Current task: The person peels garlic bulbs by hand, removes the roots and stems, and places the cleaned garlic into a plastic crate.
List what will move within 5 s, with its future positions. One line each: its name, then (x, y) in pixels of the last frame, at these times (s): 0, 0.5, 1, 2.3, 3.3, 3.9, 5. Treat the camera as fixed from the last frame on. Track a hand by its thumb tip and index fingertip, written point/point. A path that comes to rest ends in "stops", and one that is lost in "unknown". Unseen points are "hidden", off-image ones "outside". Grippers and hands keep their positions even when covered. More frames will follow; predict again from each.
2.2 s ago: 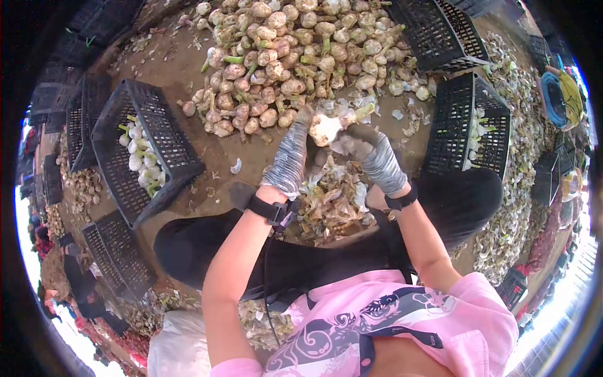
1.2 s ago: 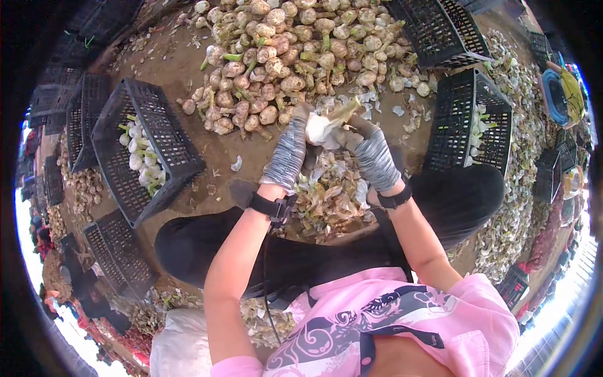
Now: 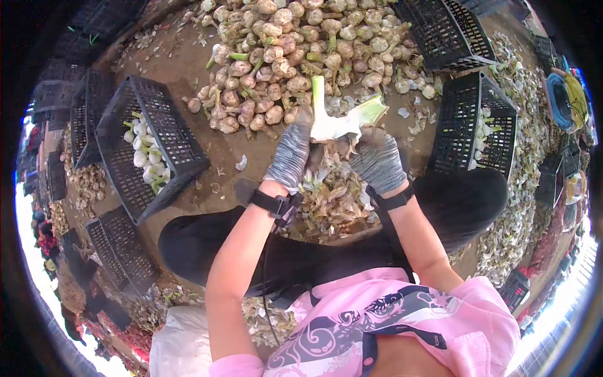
garlic bulb with green stem: (324, 127) (338, 121) (315, 126) (319, 114) (330, 133) (324, 139) hidden
left hand: (314, 117)/(327, 124) (328, 128)/(331, 110) (293, 124)/(303, 110) (302, 112)/(300, 114) (323, 125)/(310, 128) (304, 117)/(306, 129) (157, 147)/(154, 144)
right hand: (361, 129)/(352, 122) (370, 125)/(361, 124) (350, 170)/(346, 158) (354, 125)/(355, 122) (344, 129)/(345, 117) (340, 130)/(333, 119) (375, 96)/(378, 92)

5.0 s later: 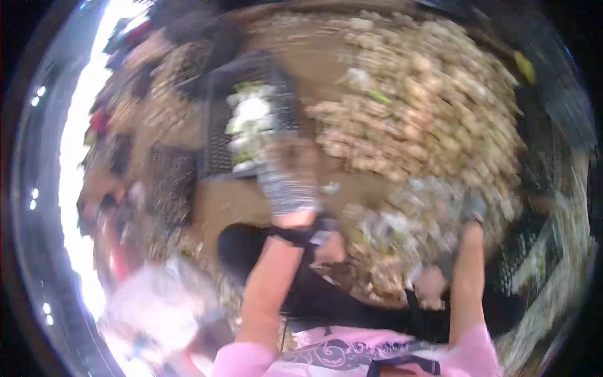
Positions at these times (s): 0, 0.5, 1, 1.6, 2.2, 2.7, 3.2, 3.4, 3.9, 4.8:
garlic bulb with green stem: hidden hidden (435, 189) (434, 208) (425, 196) (433, 200) (430, 212) (431, 219) (421, 222) (431, 205)
left hand: (293, 150)/(287, 143) (389, 185)/(378, 162) (427, 242)/(427, 183) (424, 208)/(427, 205) (418, 219)/(421, 195) (415, 213)/(425, 200) (423, 219)/(425, 197) (416, 228)/(425, 208) (416, 211)/(425, 212) (416, 209)/(415, 200)
right hand: (467, 194)/(470, 191) (462, 181)/(461, 170) (463, 196)/(457, 184) (451, 224)/(456, 206) (449, 224)/(452, 213) (446, 234)/(443, 222) (449, 229)/(450, 214) (441, 236)/(440, 224) (448, 245)/(442, 221) (437, 249)/(435, 237)

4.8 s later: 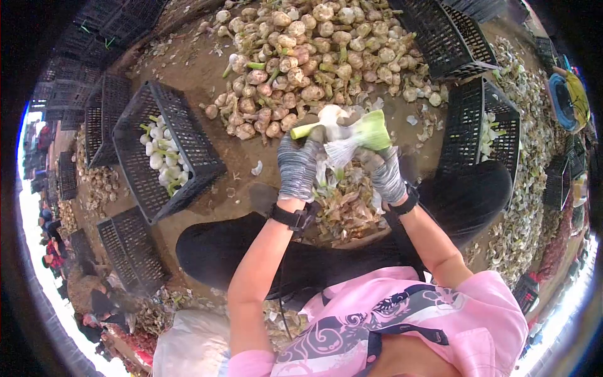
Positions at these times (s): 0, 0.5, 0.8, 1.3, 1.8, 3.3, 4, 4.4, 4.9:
garlic bulb with green stem: (332, 119) (332, 129) (318, 115) (321, 121) (306, 118) hidden hidden hidden hidden
garlic bulb with green stem: hidden hidden hidden hidden hidden (313, 99) (324, 131) (324, 133) (333, 127)
left hand: (320, 129)/(316, 124) (306, 127)/(318, 115) (299, 121)/(310, 113) (299, 127)/(310, 121) (291, 127)/(304, 118) (262, 122)/(261, 119) (349, 147)/(326, 115) (326, 133)/(315, 115) (314, 120)/(326, 127)
right hand: (363, 152)/(356, 144) (390, 144)/(371, 138) (358, 175)/(356, 162) (412, 95)/(398, 88) (351, 125)/(349, 119) (324, 102)/(323, 89) (340, 121)/(338, 108) (354, 132)/(350, 121) (357, 152)/(351, 138)

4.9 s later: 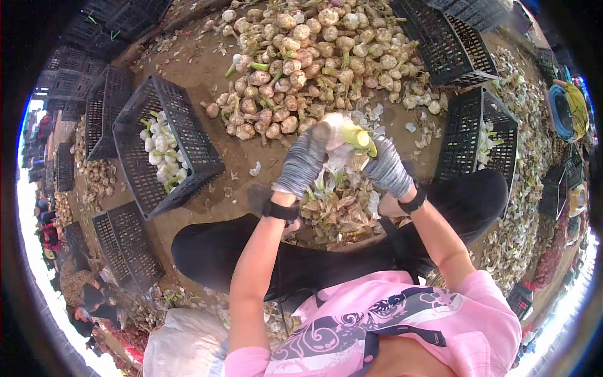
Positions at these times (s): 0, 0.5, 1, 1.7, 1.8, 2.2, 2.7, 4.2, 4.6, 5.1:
garlic bulb with green stem: (334, 130) (334, 141) (351, 152) (328, 132) (316, 127) (321, 131) (317, 134) hidden hidden hidden
left hand: (316, 122)/(327, 130) (337, 133)/(333, 130) (336, 154)/(336, 132) (305, 126)/(317, 121) (298, 124)/(310, 120) (300, 128)/(312, 127) (291, 128)/(302, 126) (285, 128)/(268, 110) (297, 121)/(301, 106) (290, 118)/(287, 115)
right hand: (356, 155)/(351, 142) (362, 156)/(360, 129) (394, 121)/(379, 116) (401, 160)/(393, 141) (396, 157)/(386, 149) (336, 148)/(339, 135) (334, 133)/(333, 121) (317, 115)/(315, 113) (327, 125)/(329, 112) (334, 140)/(330, 125)

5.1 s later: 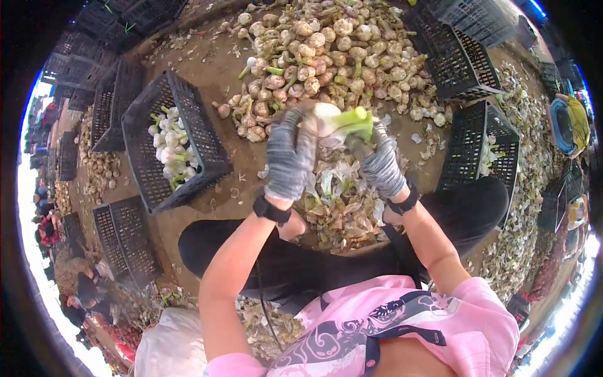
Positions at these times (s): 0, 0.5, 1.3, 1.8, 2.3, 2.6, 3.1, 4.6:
garlic bulb with green stem: (323, 120) (327, 135) (327, 127) (220, 109) hidden hidden hidden hidden
garlic bulb with green stem: hidden hidden hidden (299, 130) (299, 130) (303, 138) (329, 130) (307, 135)
left hand: (313, 119)/(308, 117) (323, 130)/(319, 117) (303, 119)/(313, 117) (199, 117)/(203, 115) (197, 104)/(197, 102) (245, 110)/(239, 109) (340, 147)/(327, 110) (314, 140)/(306, 124)
right hand: (351, 144)/(347, 130) (371, 129)/(359, 124) (403, 151)/(385, 127) (347, 144)/(350, 141) (304, 134)/(308, 126) (308, 140)/(311, 129) (357, 119)/(353, 107) (326, 163)/(329, 136)

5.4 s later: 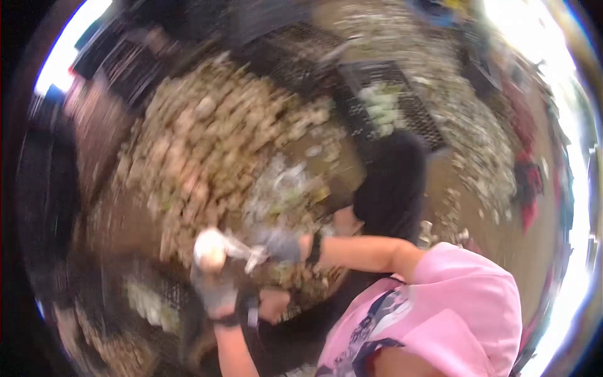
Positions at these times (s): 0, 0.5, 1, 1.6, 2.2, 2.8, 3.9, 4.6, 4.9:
garlic bulb with green stem: (210, 249) (210, 240) (201, 250) (135, 322) stops
garlic bulb with green stem: hidden hidden hidden hidden (197, 258) (212, 247) (205, 248) (209, 245) (210, 255)
left hand: (200, 255)/(212, 237) (190, 250)/(199, 238) (175, 261)/(184, 254) (131, 315)/(131, 311) (194, 264)/(184, 255) (232, 255)/(199, 236) (185, 254)/(208, 240) (212, 256)/(194, 240) (179, 250)/(207, 246)
right hand: (257, 255)/(241, 248) (226, 254)/(221, 233) (235, 218)/(231, 213) (232, 243)/(235, 235) (221, 240)/(216, 226) (222, 231)/(216, 224) (215, 254)/(209, 228) (235, 244)/(222, 235) (238, 256)/(229, 248)

